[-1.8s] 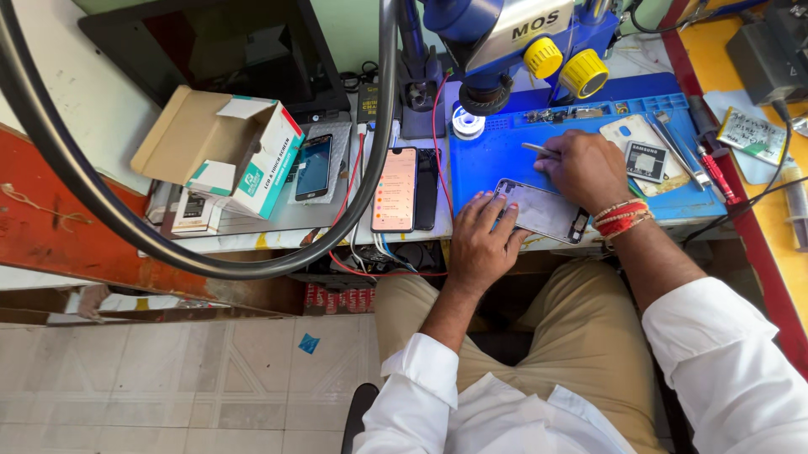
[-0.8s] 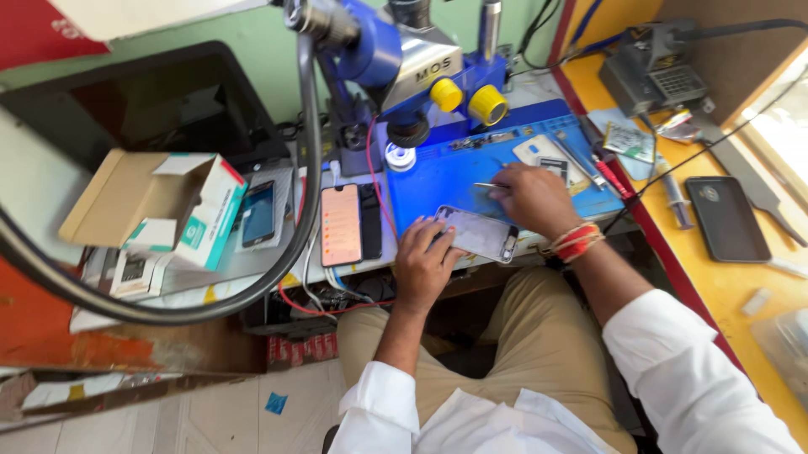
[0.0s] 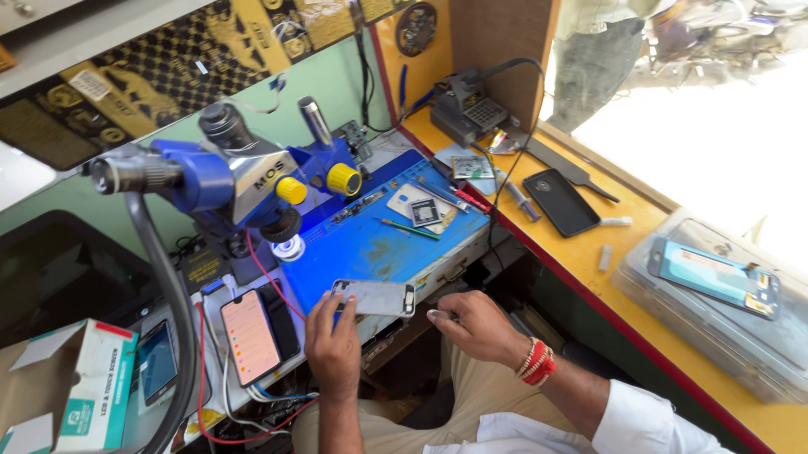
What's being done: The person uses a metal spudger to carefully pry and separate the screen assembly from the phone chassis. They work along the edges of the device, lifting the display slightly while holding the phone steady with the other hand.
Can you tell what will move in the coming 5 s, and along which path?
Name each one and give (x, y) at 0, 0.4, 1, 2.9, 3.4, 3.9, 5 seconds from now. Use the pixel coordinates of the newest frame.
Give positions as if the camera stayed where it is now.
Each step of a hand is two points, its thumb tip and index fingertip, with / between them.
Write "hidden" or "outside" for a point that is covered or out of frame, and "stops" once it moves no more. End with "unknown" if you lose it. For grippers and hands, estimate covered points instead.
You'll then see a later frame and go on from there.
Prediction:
silver phone chassis: (374, 299) (420, 369) (415, 364) hidden hidden (319, 287) (333, 257)
thin metal spudger: (442, 315) (441, 326) (437, 337) (417, 314) (426, 321) (430, 324) (395, 234)
left hand: (350, 310)/(352, 298) (386, 362)/(394, 349) (392, 374)/(384, 352) unknown
right hand: (430, 316)/(454, 324) (426, 348)/(420, 350) (421, 357)/(419, 353) (412, 325)/(424, 337) (416, 327)/(422, 334) (417, 336)/(421, 335) (369, 237)/(376, 230)

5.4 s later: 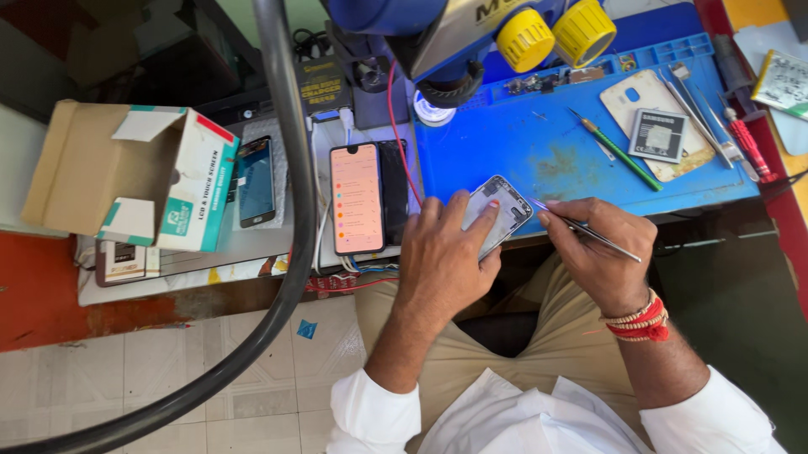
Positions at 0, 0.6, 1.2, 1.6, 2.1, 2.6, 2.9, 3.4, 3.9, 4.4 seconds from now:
silver phone chassis: (490, 218) (497, 221) (512, 231) (513, 241) (518, 251) (516, 263) (517, 264) (519, 268) (522, 264) (509, 265)
thin metal spudger: (588, 231) (579, 252) (593, 268) (592, 277) (612, 293) (604, 314) (599, 307) (613, 299) (608, 309) (592, 322)
left hand: (497, 251)/(495, 203) (499, 255)/(526, 210) (510, 268)/(536, 224) (511, 278)/(539, 235) (511, 287)/(542, 244) (510, 298)/(540, 257) (510, 300)/(541, 260) (509, 300)/(539, 266) (510, 298)/(541, 262) (507, 297)/(533, 264)
right hand: (544, 213)/(556, 202) (549, 229)/(559, 226) (559, 240)/(571, 240) (559, 245)/(567, 248) (572, 262)/(584, 263) (565, 279)/(576, 280) (560, 273)/(571, 274) (567, 271)/(575, 269) (568, 278)/(577, 279) (557, 283)/(563, 284)

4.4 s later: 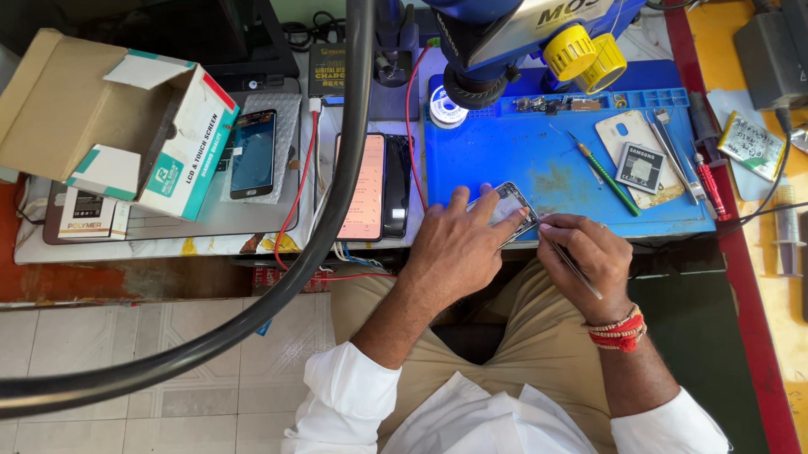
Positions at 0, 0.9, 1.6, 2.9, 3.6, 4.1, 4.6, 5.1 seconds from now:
thin metal spudger: (571, 265) (556, 247) (571, 246) (564, 243) (577, 223) (573, 246) (582, 238) (586, 230)
right hand: (541, 231)/(549, 229) (528, 218)/(536, 216) (533, 217)/(543, 216) (527, 217)/(536, 216) (533, 202)/(540, 199) (538, 223)/(545, 220) (542, 219)/(548, 214) (543, 211)/(549, 207)

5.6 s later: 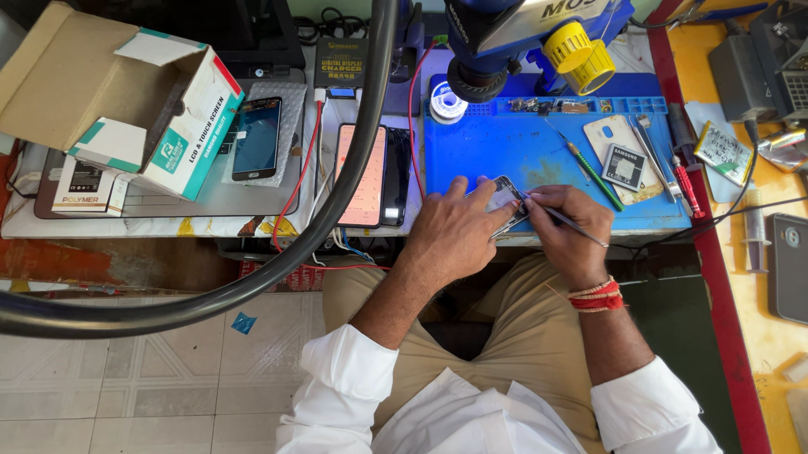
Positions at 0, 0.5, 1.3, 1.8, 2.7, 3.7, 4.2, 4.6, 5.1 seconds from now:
silver phone chassis: (500, 204) (498, 199) (496, 189) (494, 199) (504, 226) (509, 221) stops
thin metal spudger: (568, 223) (553, 220) (561, 199) (562, 217) (560, 235) (562, 232) (580, 229) (563, 247) (560, 226)
left hand: (485, 229)/(513, 208) (484, 224)/(512, 203) (480, 214)/(508, 193) (481, 226)/(506, 201) (491, 257)/(509, 211) (496, 253)/(515, 206) stops
right hand: (530, 201)/(536, 196) (521, 197)/(529, 193) (528, 179)/(533, 174) (539, 193)/(543, 189) (536, 221)/(541, 215) (532, 208)/(538, 205) (544, 213)/(549, 206) (539, 224)/(544, 219) (537, 216)/(543, 210)

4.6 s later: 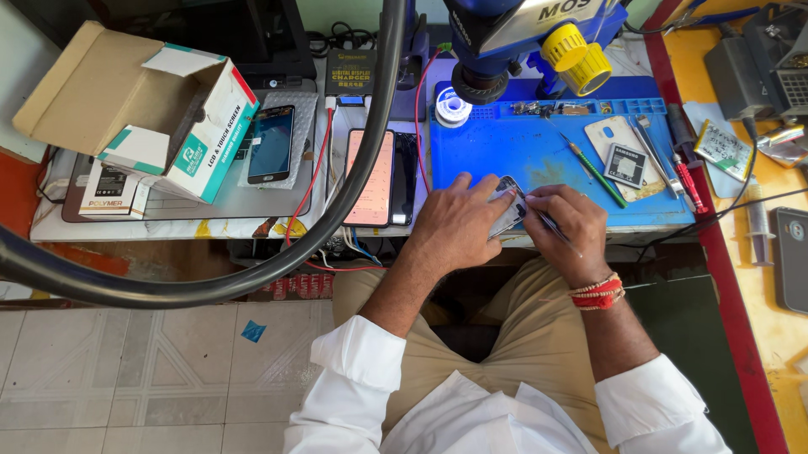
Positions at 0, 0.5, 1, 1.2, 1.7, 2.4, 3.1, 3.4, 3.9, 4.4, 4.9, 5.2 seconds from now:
silver phone chassis: (501, 208) (501, 203) (498, 194) (499, 192) (498, 191) (496, 187) (499, 188) (498, 190) (502, 198) (503, 217) (497, 227) (500, 253)
thin metal spudger: (552, 227) (548, 206) (566, 191) (579, 184) (563, 186) (559, 182) (566, 175) (584, 172) (523, 154) (510, 179) (605, 202) (608, 234)
left hand: (493, 239)/(510, 193) (492, 233)/(507, 190) (486, 225)/(501, 184) (485, 224)/(502, 182) (484, 220)/(501, 178) (481, 216)/(500, 173) (484, 217)/(502, 177) (486, 219)/(501, 179) (488, 225)/(496, 186) (495, 246)/(491, 221) (487, 262)/(500, 217) (483, 289)/(506, 235)
right hand: (529, 206)/(532, 200) (525, 198)/(531, 191) (527, 178)/(530, 170) (536, 171)/(538, 164) (524, 179)/(526, 172) (522, 174)/(523, 164) (524, 165)/(525, 157) (541, 153)/(541, 151) (512, 169)/(518, 161) (519, 181)/(527, 172) (582, 199)/(590, 218) (555, 261)/(553, 251)

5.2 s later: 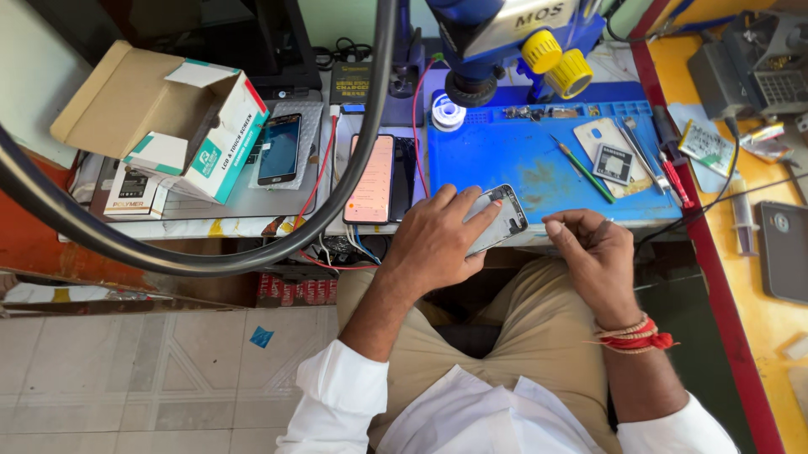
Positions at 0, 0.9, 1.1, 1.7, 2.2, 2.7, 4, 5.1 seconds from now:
silver phone chassis: (492, 221) (497, 267) (496, 269) (496, 279) (481, 274) (481, 272) (474, 259) (474, 261)
thin metal spudger: (593, 207) (601, 304) (584, 299) (575, 294) (497, 245) (497, 246) (491, 235) (489, 205)
left hand: (478, 256)/(497, 203) (493, 282)/(495, 272) (487, 270)/(495, 259) (498, 276)/(469, 252) (484, 270)/(438, 232) (480, 266)/(440, 229) (472, 255)/(433, 219) (473, 257)/(433, 221)
right hand: (544, 230)/(542, 223) (556, 293)/(547, 296) (568, 315)/(559, 315) (537, 279)/(540, 266) (471, 245)/(473, 235) (464, 241)/(467, 234) (457, 229)/(459, 221) (455, 216)/(458, 211)

